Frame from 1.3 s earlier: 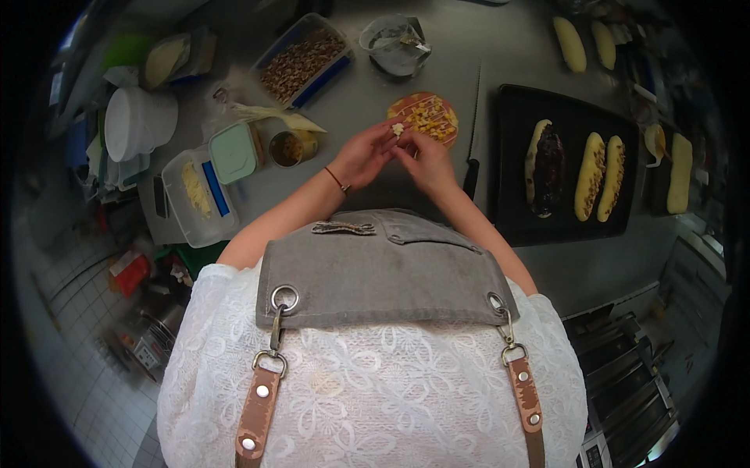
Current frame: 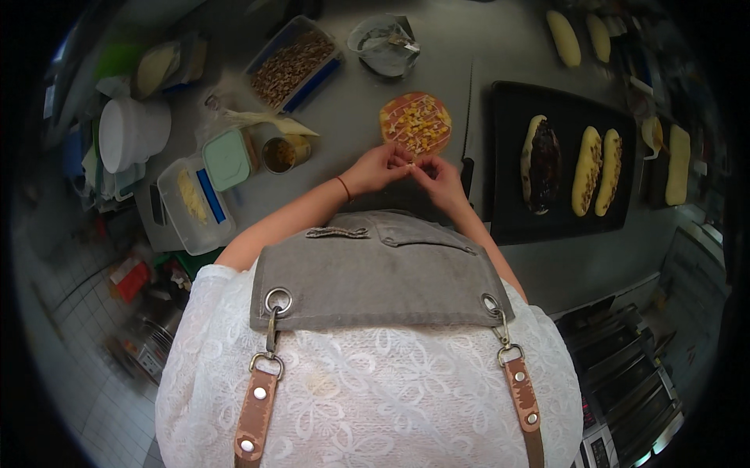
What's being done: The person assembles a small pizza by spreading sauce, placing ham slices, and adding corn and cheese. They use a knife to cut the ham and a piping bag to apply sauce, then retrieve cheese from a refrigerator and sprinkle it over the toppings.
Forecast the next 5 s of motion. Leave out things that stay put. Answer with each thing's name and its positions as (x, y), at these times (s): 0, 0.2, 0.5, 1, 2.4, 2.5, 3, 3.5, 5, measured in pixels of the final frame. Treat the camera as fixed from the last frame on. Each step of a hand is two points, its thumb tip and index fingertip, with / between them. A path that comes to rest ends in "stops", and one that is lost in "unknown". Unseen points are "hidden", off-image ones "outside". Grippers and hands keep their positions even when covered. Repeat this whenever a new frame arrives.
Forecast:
left hand: (408, 170)/(407, 160) (407, 184)/(407, 174) (406, 187)/(411, 173) (407, 165)/(406, 153) (407, 109)/(409, 96) (407, 109)/(410, 97) (404, 132)/(407, 118) (386, 158)/(390, 148) (306, 217)/(310, 207)
right hand: (411, 170)/(414, 167) (411, 180)/(411, 178) (412, 184)/(412, 183) (430, 161)/(432, 160) (446, 124)/(451, 123) (446, 118)/(450, 115) (438, 131)/(441, 128) (437, 141)/(441, 136) (453, 136)/(454, 126)

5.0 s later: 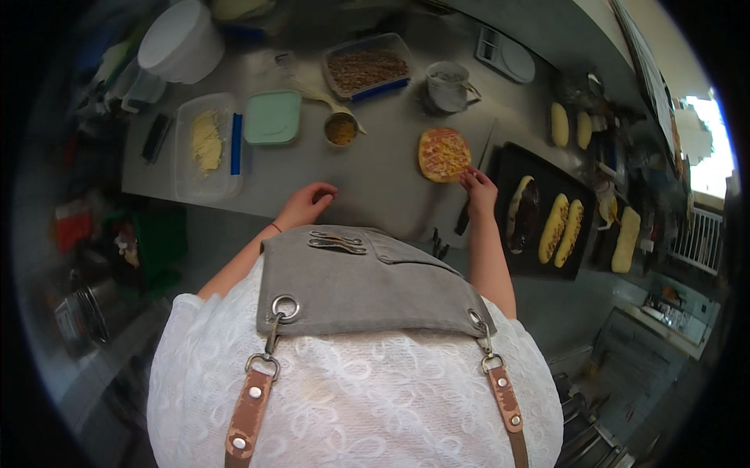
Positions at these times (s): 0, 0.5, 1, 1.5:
left hand: (330, 199)/(334, 193) (296, 202)/(304, 200) (191, 197)/(198, 193) (257, 150)/(269, 148)
right hand: (468, 174)/(468, 168) (336, 128)/(327, 123) (243, 166)/(249, 159) (291, 170)/(292, 181)

